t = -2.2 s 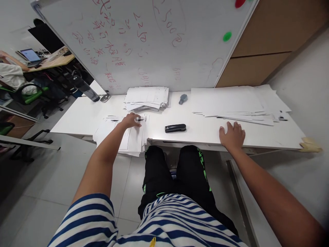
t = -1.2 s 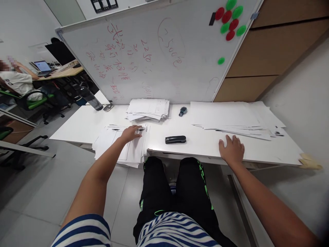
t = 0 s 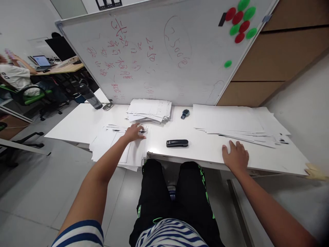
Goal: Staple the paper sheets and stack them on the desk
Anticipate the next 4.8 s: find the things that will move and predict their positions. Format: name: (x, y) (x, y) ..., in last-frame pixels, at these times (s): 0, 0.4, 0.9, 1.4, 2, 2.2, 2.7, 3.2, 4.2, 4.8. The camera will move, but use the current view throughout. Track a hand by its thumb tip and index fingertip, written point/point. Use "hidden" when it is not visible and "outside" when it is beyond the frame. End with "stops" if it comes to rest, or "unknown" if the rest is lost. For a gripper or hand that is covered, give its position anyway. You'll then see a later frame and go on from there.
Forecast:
paper sheets with printed box: (123, 147) (124, 146) (124, 149) (157, 164) (193, 155) (198, 147) (191, 143) (216, 177) (206, 170) (207, 171)
left hand: (145, 138)/(143, 130) (145, 138)/(142, 131) (146, 135)/(143, 133) (189, 145)/(185, 145) (162, 147)/(160, 142) (162, 143)/(162, 137) (170, 147)/(169, 143) (183, 142)/(182, 134) (187, 138)/(185, 141) (193, 134)/(187, 128)
right hand: (225, 146)/(230, 141) (225, 146)/(230, 141) (225, 146)/(233, 140) (183, 152)/(183, 153) (226, 157)/(221, 152) (224, 154)/(222, 149) (208, 157)/(207, 154) (236, 196)/(238, 192) (229, 179)/(229, 177) (229, 186)/(228, 182)

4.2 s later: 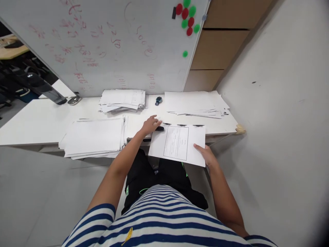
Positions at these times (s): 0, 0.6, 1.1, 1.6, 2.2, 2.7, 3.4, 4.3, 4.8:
paper sheets with printed box: (178, 143) (179, 143) (184, 139) (200, 137) (189, 105) (186, 103) stops
left hand: (161, 121)/(160, 124) (166, 117)/(162, 113) (159, 130)/(157, 125) (158, 128)/(154, 123) (158, 128)/(153, 124) (157, 128)/(153, 123) (122, 131)/(114, 128) (122, 133)/(112, 126) (124, 135)/(117, 127)
right hand: (193, 145)/(194, 145) (194, 150)/(194, 149) (205, 149)/(205, 148) (219, 151)/(221, 150) (207, 109)/(209, 108) (183, 126)/(184, 122) stops

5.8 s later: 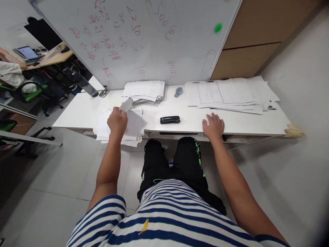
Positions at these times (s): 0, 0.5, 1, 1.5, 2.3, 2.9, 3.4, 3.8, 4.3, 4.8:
faintly printed paper sheets with black edge smudges: (121, 119) (150, 106) (175, 104) (184, 111) (207, 144) (195, 143) (196, 139) (197, 139) (201, 137) (227, 140)
left hand: (122, 112)/(122, 111) (121, 111)/(121, 111) (139, 113)/(140, 107) (161, 119)/(160, 117) (173, 121)/(171, 114) (173, 123)/(172, 117) (184, 109)/(183, 108) (189, 114)/(187, 104) (171, 115)/(171, 118) (170, 115)/(169, 120)
right hand: (204, 120)/(207, 115) (196, 118)/(200, 104) (204, 115)/(204, 112) (197, 123)/(199, 123) (220, 159)/(222, 157) (211, 155)/(212, 152) (216, 151)/(217, 151) (218, 150)/(217, 148) (226, 151)/(225, 150) (253, 161)/(257, 160)

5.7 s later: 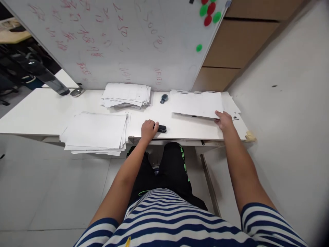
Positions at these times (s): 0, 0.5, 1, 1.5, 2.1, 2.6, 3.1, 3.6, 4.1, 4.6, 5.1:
faintly printed paper sheets with black edge smudges: (196, 105) (201, 103) (208, 104) (214, 105) (216, 104) (217, 104) (217, 104) (215, 104) (217, 104) (214, 105) (200, 103)
loose stack of white papers: (225, 105) (225, 105) (210, 106) (214, 106) (217, 106) (218, 106) (218, 106) (217, 107) (218, 106) (215, 107) (200, 106)
right hand: (216, 112)/(220, 111) (172, 110)/(176, 103) (182, 104)/(185, 102) (188, 104)/(192, 101) (187, 105)/(192, 100) (193, 105)/(196, 101) (193, 104)/(197, 100) (178, 117)/(182, 110) (198, 107)/(207, 104) (195, 107)/(202, 106) (178, 107)/(187, 106)

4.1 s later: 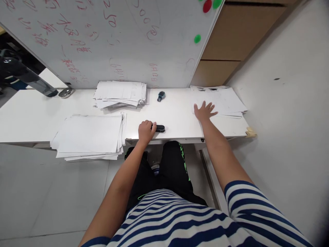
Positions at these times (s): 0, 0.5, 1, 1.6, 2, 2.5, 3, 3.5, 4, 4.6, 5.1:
dark blue wristwatch: (161, 96) (161, 96) (161, 96) (161, 96) (161, 96) (161, 96) (161, 96) (161, 96) (161, 97) (188, 127) (226, 123)
faintly printed paper sheets with black edge smudges: (217, 100) (214, 101) (199, 100) (198, 99) (203, 100) (202, 99) (205, 101) stops
loose stack of white papers: (218, 102) (215, 103) (200, 103) (199, 102) (204, 103) stops
left hand: (155, 123)/(153, 128) (155, 123)/(153, 128) (154, 122)/(153, 128) (155, 123)/(153, 128) (155, 123)/(153, 128) (153, 121)/(152, 125) (132, 139)/(129, 133) (118, 141)/(109, 135) (119, 140)/(109, 135) (117, 140)/(109, 134) (113, 140)/(109, 137)
right hand: (197, 104)/(206, 101) (194, 104)/(201, 103) (177, 105)/(186, 103) (179, 105)/(186, 101) (184, 104)/(191, 102) (195, 108)/(200, 103) (176, 164)/(182, 155) (173, 159)/(177, 149) (161, 98)/(166, 90) (186, 128)/(188, 121) (221, 125)/(235, 118)

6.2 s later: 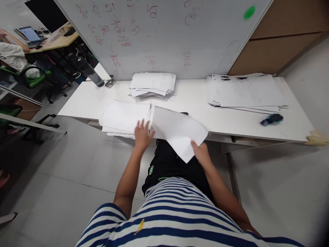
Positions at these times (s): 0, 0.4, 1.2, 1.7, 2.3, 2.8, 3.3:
blank white paper sheet: (176, 126) (201, 131) (197, 135) (183, 140) (200, 133) (188, 124) (194, 112)
blank white paper sheet: (126, 117) (126, 117) (128, 117) (141, 124) (173, 137) (185, 142) (193, 122)
left hand: (155, 132)/(150, 123) (142, 134)/(137, 123) (142, 133)/(140, 124) (152, 131)/(155, 130) (179, 165)/(188, 165) (155, 129)/(152, 126) (164, 125)/(162, 123)

